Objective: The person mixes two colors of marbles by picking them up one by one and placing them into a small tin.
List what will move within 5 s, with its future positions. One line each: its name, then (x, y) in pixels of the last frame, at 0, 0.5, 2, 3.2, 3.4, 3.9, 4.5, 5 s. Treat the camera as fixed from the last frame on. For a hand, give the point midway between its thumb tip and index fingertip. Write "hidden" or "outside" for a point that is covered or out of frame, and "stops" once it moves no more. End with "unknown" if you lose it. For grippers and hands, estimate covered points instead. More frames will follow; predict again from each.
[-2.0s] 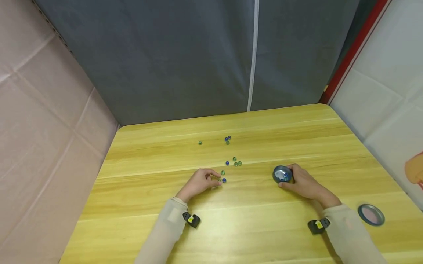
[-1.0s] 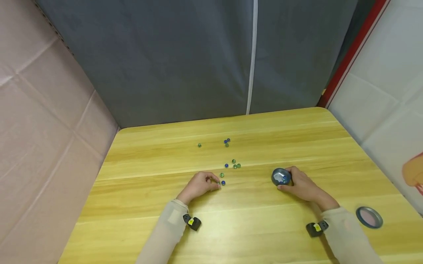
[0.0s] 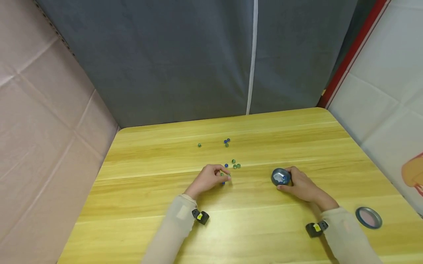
green glass marble: (230, 177) (244, 173) (278, 176) (280, 178) (280, 177) (281, 174) stops
left hand: (231, 178) (246, 175) (280, 178) (282, 179) (280, 178) (274, 178) (259, 176) (251, 176)

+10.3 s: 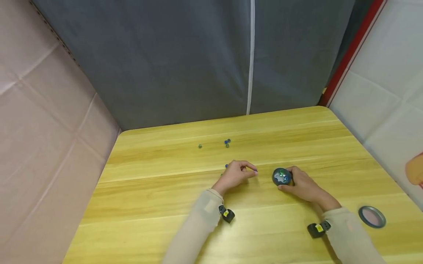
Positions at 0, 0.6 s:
blue glass marble: (256, 172) (267, 171)
left hand: (258, 173) (270, 174)

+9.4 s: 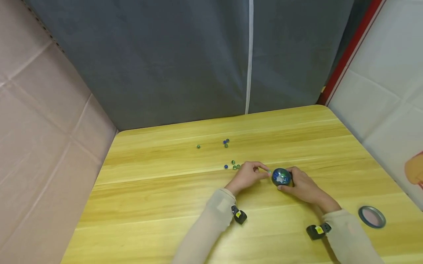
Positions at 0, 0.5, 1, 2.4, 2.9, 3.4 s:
pale green glass marble: (269, 173) (276, 175) (279, 176) hidden hidden hidden
left hand: (272, 175) (279, 177) (281, 178) (254, 169) (242, 166) (234, 166)

